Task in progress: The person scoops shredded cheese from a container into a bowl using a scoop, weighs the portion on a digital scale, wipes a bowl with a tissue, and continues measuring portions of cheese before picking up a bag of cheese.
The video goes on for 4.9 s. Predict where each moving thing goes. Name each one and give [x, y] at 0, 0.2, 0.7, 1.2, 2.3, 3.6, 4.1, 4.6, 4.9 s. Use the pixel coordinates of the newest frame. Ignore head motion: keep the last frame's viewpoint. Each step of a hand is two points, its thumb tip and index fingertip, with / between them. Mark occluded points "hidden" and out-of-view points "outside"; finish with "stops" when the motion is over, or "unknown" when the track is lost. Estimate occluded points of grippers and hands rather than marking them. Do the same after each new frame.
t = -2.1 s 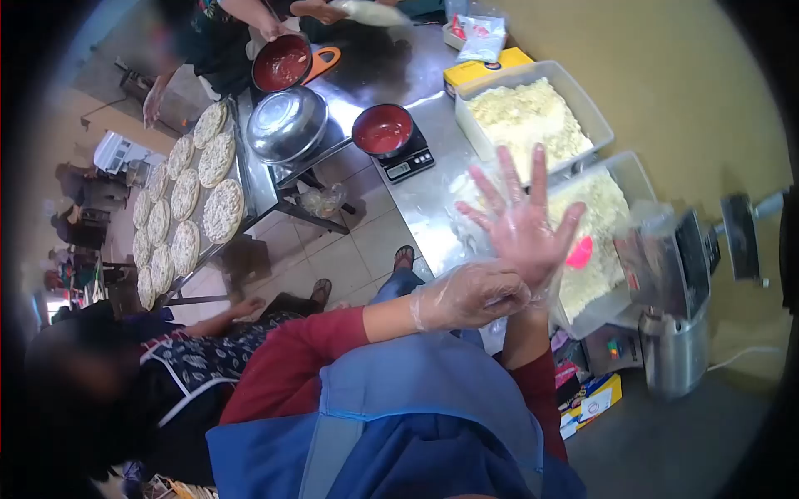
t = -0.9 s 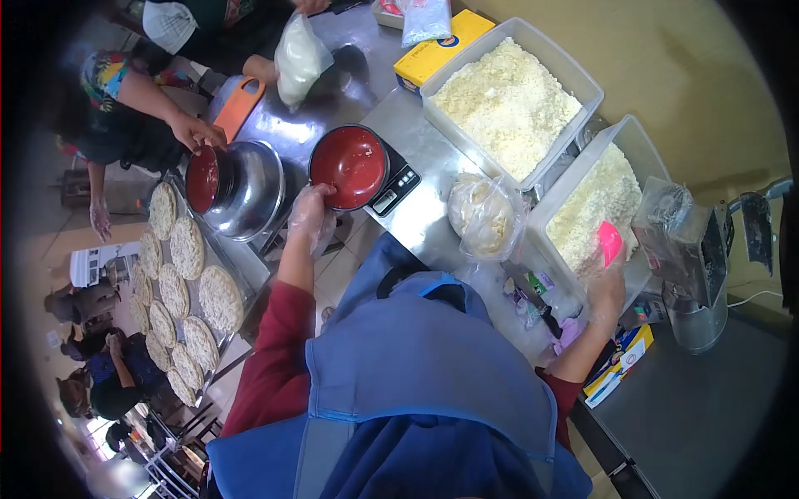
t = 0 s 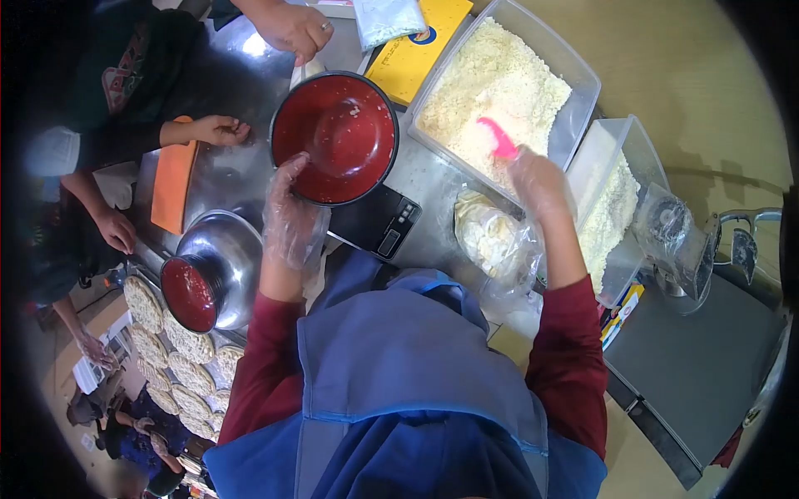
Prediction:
red and black bowl: [335, 137] [317, 130] [300, 125] [397, 86] [387, 59] [454, 61] [436, 58] [496, 86] [461, 73]
pink plastic scoop: [499, 138] [507, 105] [495, 129] [499, 151] [508, 119] [532, 124] [494, 161] [528, 86] [572, 109]
left hand: [296, 160]/[304, 151] [276, 147]/[289, 131] [248, 145]/[262, 122] [346, 93]/[339, 83] [332, 63]/[339, 52] [414, 51]/[420, 49] [405, 53]/[382, 47] [457, 64]/[460, 64] [408, 57]/[427, 53]
right hand: [519, 156]/[524, 159] [525, 129]/[528, 128] [514, 147]/[518, 144] [500, 151]/[494, 169] [525, 137]/[523, 131] [553, 151]/[551, 136] [494, 160]/[487, 159] [551, 146]/[562, 106] [580, 139]/[591, 119]

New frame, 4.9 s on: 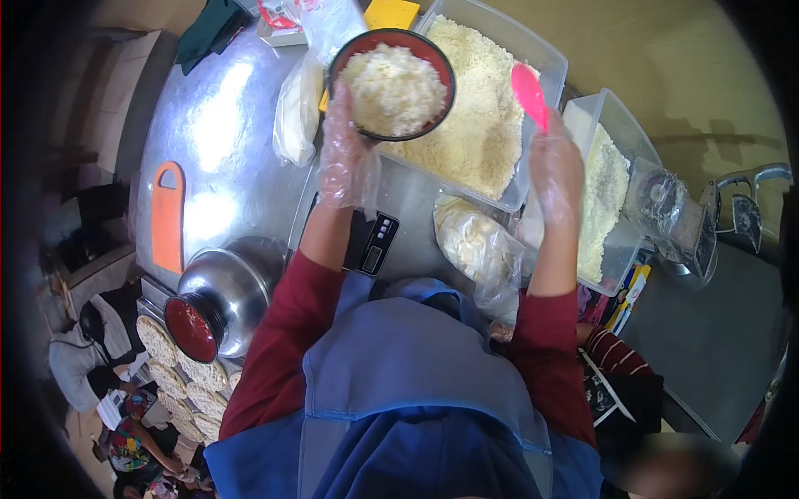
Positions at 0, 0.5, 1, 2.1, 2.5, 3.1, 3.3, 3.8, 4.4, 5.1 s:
red and black bowl: [392, 85] [358, 82] [434, 79] [334, 237] stops
pink plastic scoop: [529, 95] [465, 107] [495, 68] [473, 105] [473, 123] [471, 137] [481, 133] [465, 80] [469, 93] [358, 222]
left hand: [336, 82]/[364, 70] [314, 85]/[314, 79] [388, 67]/[404, 67] [302, 249]/[302, 245] [313, 248]/[304, 244] [299, 264]/[279, 248] [289, 271]/[275, 256] [276, 280]/[268, 265] [279, 260]/[271, 247] [290, 277]/[277, 262]
right hand: [543, 126]/[552, 102] [469, 115]/[471, 121] [512, 123]/[524, 95] [497, 152]/[499, 127] [496, 164]/[498, 142] [495, 178]/[497, 153] [506, 165]/[505, 152] [471, 102]/[480, 103] [481, 113]/[482, 125] [394, 244]/[390, 221]

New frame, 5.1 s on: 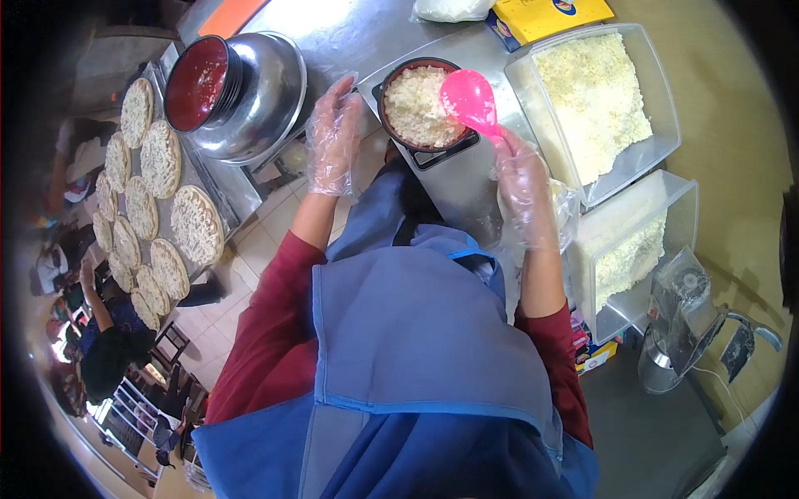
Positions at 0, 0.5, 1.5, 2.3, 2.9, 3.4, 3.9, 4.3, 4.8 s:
red and black bowl: [424, 105] [424, 105] [433, 107] [396, 202] [493, 227] [427, 243] [229, 342] [251, 369] [253, 383]
red and black bowl: [201, 84] [201, 84] [201, 84] [201, 84] [192, 83] [230, 63] [340, 102] [352, 203] [357, 230]
pink plastic scoop: [471, 102] [510, 96] [579, 129] stops
left hand: [358, 99]/[352, 81] [357, 95]/[349, 77] [391, 115]/[389, 100] [343, 223]/[338, 176] [166, 177]/[166, 134] [189, 101]/[199, 91] [233, 292]/[244, 267] [228, 332]/[249, 308] [220, 341]/[235, 329]
right hand: [501, 140]/[504, 123] [530, 144]/[523, 132] [592, 153]/[606, 138] [432, 234]/[451, 167] [540, 253]/[515, 208] [461, 273]/[456, 237] [220, 350]/[217, 308] [246, 352]/[246, 338] [245, 370]/[236, 327]

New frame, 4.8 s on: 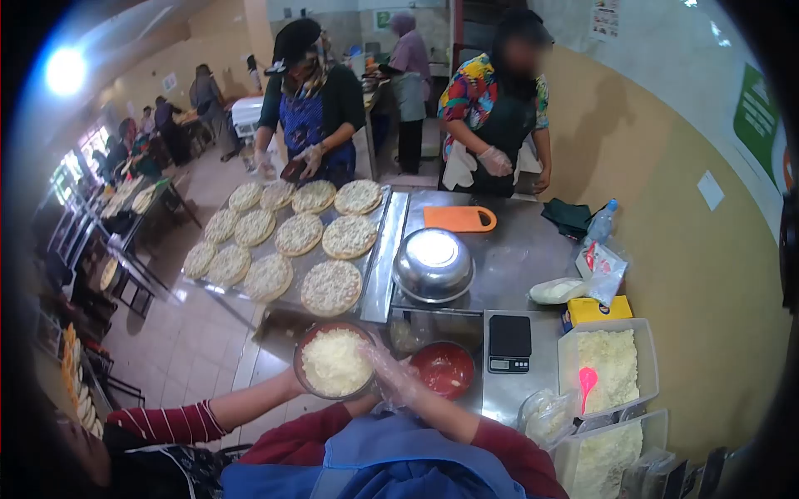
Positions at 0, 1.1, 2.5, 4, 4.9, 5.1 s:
red and black bowl: [441, 372] [470, 360] [566, 334] [575, 237] [458, 214] [470, 222]
left hand: [319, 331]/[349, 335] [456, 349]/[457, 348] [575, 283]/[578, 293] [596, 252]/[593, 248] [455, 197]/[458, 194] [464, 203]/[468, 200]
right hand: [359, 345]/[358, 334] [515, 384]/[513, 362] [581, 392]/[589, 393] [521, 495]/outside [563, 373]/[564, 368] [554, 372]/[556, 368]

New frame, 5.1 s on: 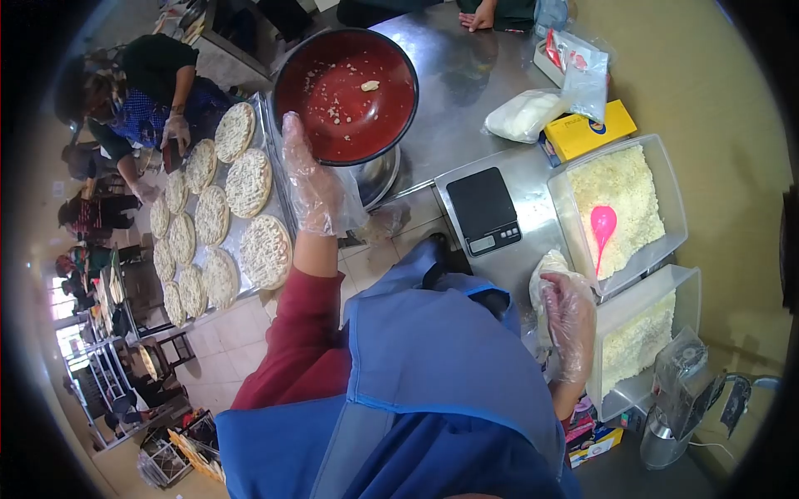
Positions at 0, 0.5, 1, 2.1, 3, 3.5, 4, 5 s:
red and black bowl: [345, 97] [418, 75] [514, 23] [504, 121] [408, 130] [400, 80] [354, 61] [518, 125]
left hand: [281, 120]/[297, 97] [374, 70]/[406, 61] [467, 11]/[498, 16] [460, 106]/[480, 107] [379, 138]/[389, 125] [385, 91]/[373, 69] [334, 71]/[332, 60] [495, 100]/[507, 106]
right hand: [549, 290]/[550, 278] [552, 310]/[556, 299] [560, 376]/[569, 373] [570, 387]/[571, 377] [491, 204]/[478, 158] [448, 143]/[434, 100] [431, 126]/[411, 98] [521, 259]/[531, 246]

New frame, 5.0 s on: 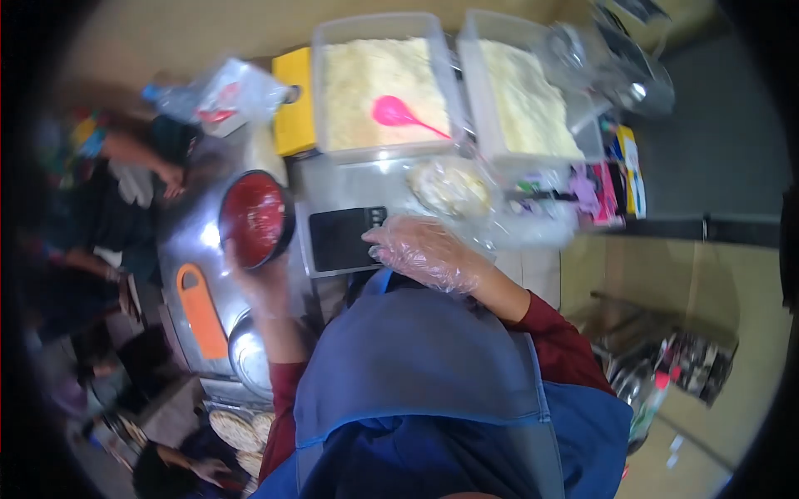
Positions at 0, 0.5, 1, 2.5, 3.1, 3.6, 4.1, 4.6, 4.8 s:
red and black bowl: [256, 220] [374, 195] [533, 226] [582, 206] stops
left hand: [229, 239]/[242, 214] [373, 219]/[355, 196] [536, 212]/[519, 207] [614, 196]/[611, 191] [619, 191]/[615, 186] [607, 197]/[604, 194] [620, 194]/[613, 190] [618, 195]/[616, 189] [604, 196]/[604, 192]
right hand: [386, 249]/[376, 234] [539, 242]/[540, 241] [627, 221]/[627, 220] [614, 219]/[614, 212] [624, 214]/[622, 208] [623, 216]/[621, 211] [622, 203]/[623, 198] [622, 194]/[621, 192] [613, 198]/[613, 195]

